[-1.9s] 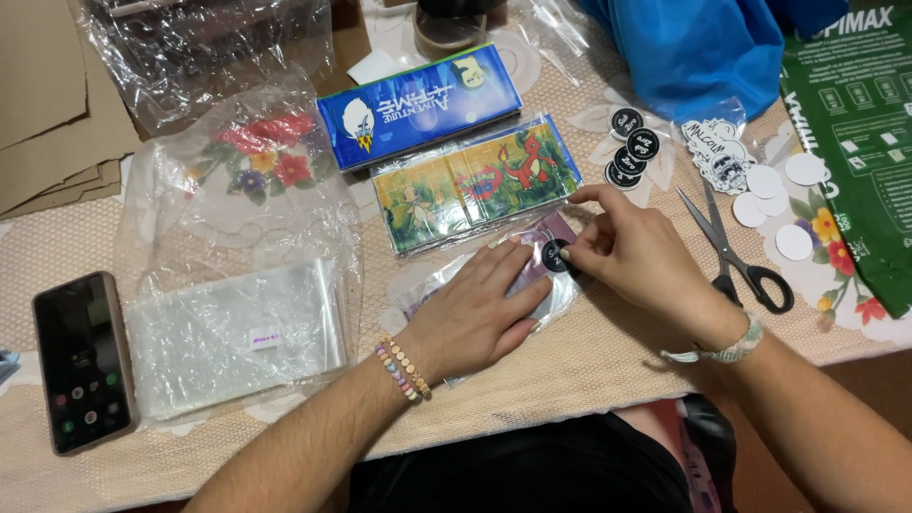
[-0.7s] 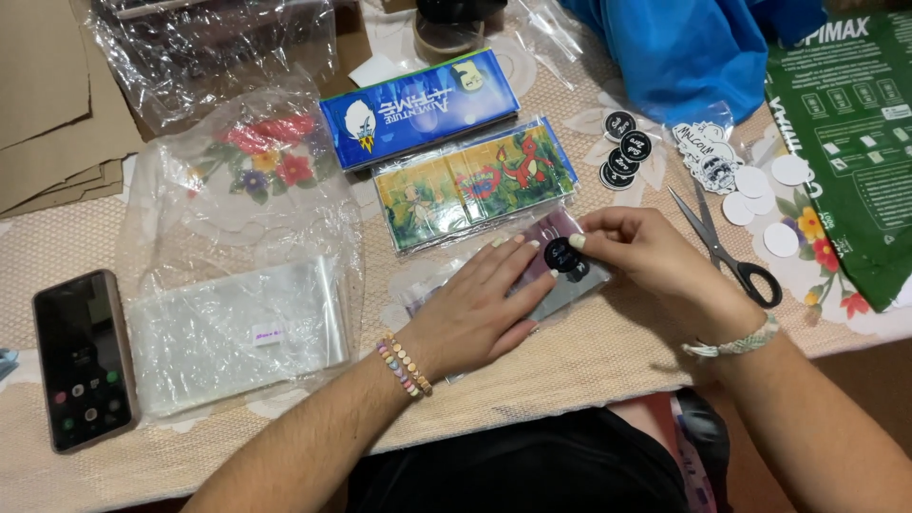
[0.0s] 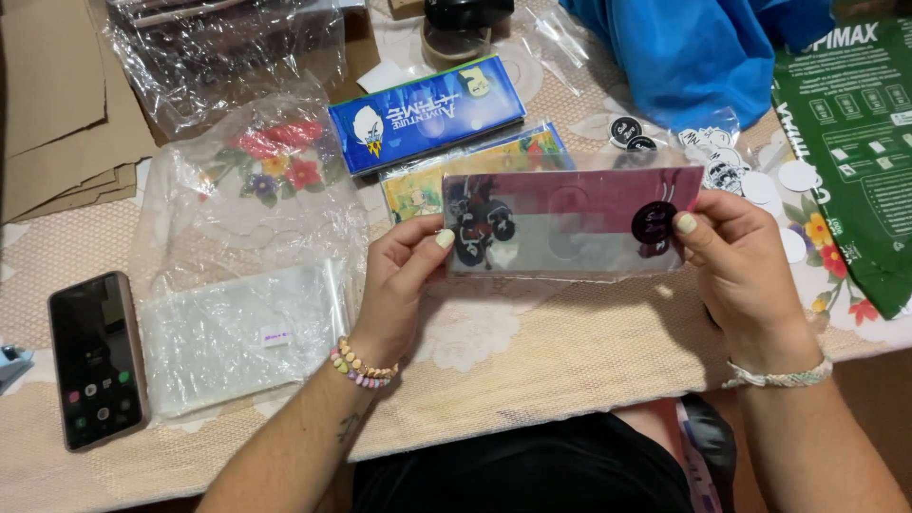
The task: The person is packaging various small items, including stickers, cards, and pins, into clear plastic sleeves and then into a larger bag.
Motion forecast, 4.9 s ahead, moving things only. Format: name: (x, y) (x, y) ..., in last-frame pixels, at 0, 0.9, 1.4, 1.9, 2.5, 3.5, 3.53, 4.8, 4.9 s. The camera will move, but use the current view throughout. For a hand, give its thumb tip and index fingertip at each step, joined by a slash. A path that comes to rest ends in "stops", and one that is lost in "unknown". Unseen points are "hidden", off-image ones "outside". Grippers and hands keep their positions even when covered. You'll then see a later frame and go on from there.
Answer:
purple Adventure Time card in clear sleeve: (570, 222) (474, 179) (467, 185) (438, 178) stops
large clear plastic bag with small label: (249, 256) (249, 256) (249, 256) (249, 256) (257, 264) (229, 294) (224, 296) (261, 324) (267, 321)
stack of clear plastic sleeves: (245, 338) (245, 338) (245, 338) (245, 338) (246, 335) (187, 335) (180, 338) (226, 351) (231, 349)
left hand: (449, 241)/(457, 215) (374, 210)/(368, 176) (410, 216)/(357, 175) (485, 273)/(496, 242) (303, 341)/(284, 272) (220, 213)/(197, 205) (207, 214)/(183, 209) (173, 229)/(206, 247) (171, 239)/(179, 259)
right hand: (677, 221)/(672, 205) (581, 157)/(565, 157) (580, 167)/(555, 164) (620, 155)/(631, 142) (464, 248)/(451, 202) (283, 194)/(296, 191) (278, 195)/(290, 186) (351, 264)/(292, 203) (351, 270)/(280, 206)

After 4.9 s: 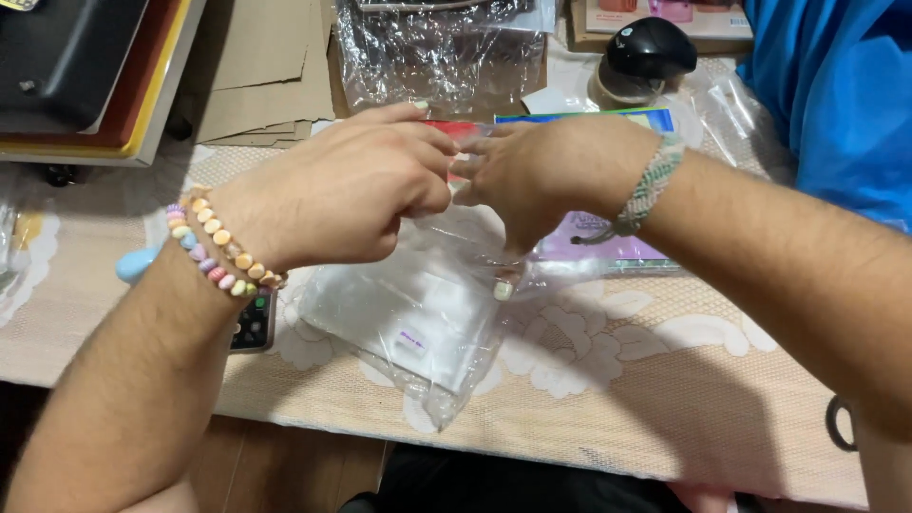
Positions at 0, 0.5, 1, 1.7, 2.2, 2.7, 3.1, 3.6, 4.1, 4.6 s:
large clear plastic bag with small label: (425, 299) (439, 307) (425, 307) (555, 304) (616, 322) (614, 339) (461, 343) (403, 274) (423, 291) (242, 154)
stack of clear plastic sleeves: (402, 316) (418, 332) (407, 327) (477, 314) (502, 323) (505, 321) (631, 320) (818, 283) (465, 276) (621, 300)
left hand: (385, 207)/(392, 227) (477, 173)/(496, 175) (345, 380)/(324, 350) (407, 263)/(408, 241) (449, 254)/(436, 236) (421, 239)/(417, 233) (321, 255)/(314, 249) (256, 236)/(239, 217) (304, 212)/(298, 160) (114, 171)/(100, 137)
right hand: (504, 275)/(448, 198) (446, 258)/(460, 234) (412, 275)/(430, 274) (443, 295)/(443, 241) (501, 301)/(520, 261) (547, 283)/(552, 278) (711, 329)/(701, 323) (906, 338)/(907, 334) (526, 277)/(527, 265) (692, 320)/(683, 281)

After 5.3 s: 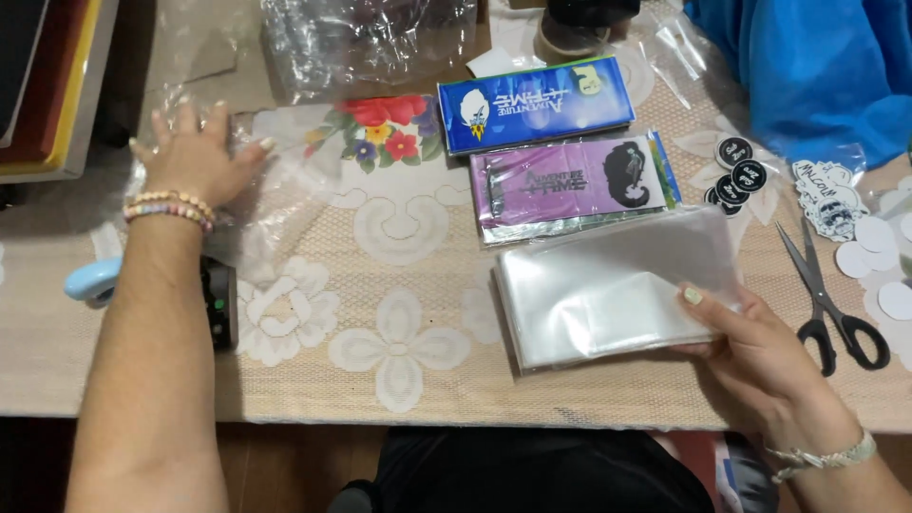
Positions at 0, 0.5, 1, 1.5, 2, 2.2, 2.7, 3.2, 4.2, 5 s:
large clear plastic bag with small label: (235, 164) (220, 117) stops
stack of clear plastic sleeves: (620, 288) (591, 293) (584, 304) (591, 299) (604, 301) stops
single clear plastic sleeve: hidden hidden hidden (592, 297) (410, 321) (378, 319) (287, 285) (495, 159) (513, 188) (507, 193)
blue Adventure Time card: (536, 104) (536, 104) (536, 104) (536, 104) (536, 104) (536, 104) (536, 104) (536, 104) (536, 104) (549, 86)
left hand: (272, 145)/(228, 106) (567, 375)/(560, 256) (587, 378)/(578, 278) (530, 327)/(533, 318) (312, 341)/(329, 332) (268, 328)/(286, 320) outside/(4, 146) (332, 110)/(330, 97) (379, 184)/(370, 168) (381, 181)/(375, 167)
right hand: (684, 300)/(674, 259) (654, 314)/(643, 290) (655, 341)/(676, 287) (641, 352)/(716, 278) (478, 373)/(493, 340) (484, 369)/(500, 339) (480, 333)/(480, 222) (658, 179)/(646, 161) (689, 140)/(694, 103) (614, 62)/(630, 63)

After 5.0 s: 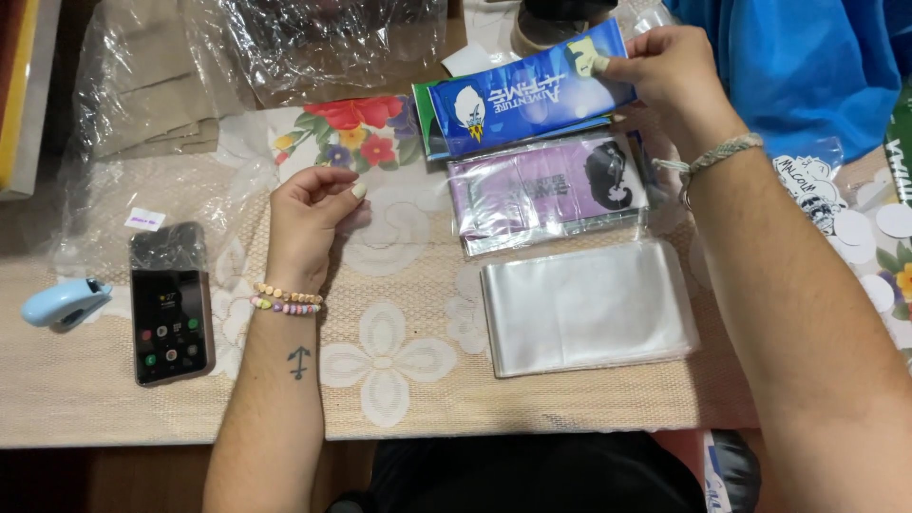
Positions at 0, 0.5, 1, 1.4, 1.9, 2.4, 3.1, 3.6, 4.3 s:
single clear plastic sleeve: (492, 200) (498, 198) (499, 186) (545, 71) (631, 56) (673, 138) (671, 127) (625, 138) (594, 151)
blue Adventure Time card: (532, 90) (601, 68) (807, 112) (784, 126) (828, 194) outside outside outside outside
left hand: (362, 191)/(354, 177) (365, 186)/(356, 173) (358, 171)/(342, 150) outside outside (699, 62)/(689, 36) (698, 60)/(693, 29) (654, 35)/outside (644, 27)/(648, 3)
right hand: (596, 64)/(613, 65) (694, 51)/(704, 37) (753, 162)/(760, 109) (745, 185)/(734, 167) (704, 204)/(694, 177) outside outside outside outside/(793, 45)

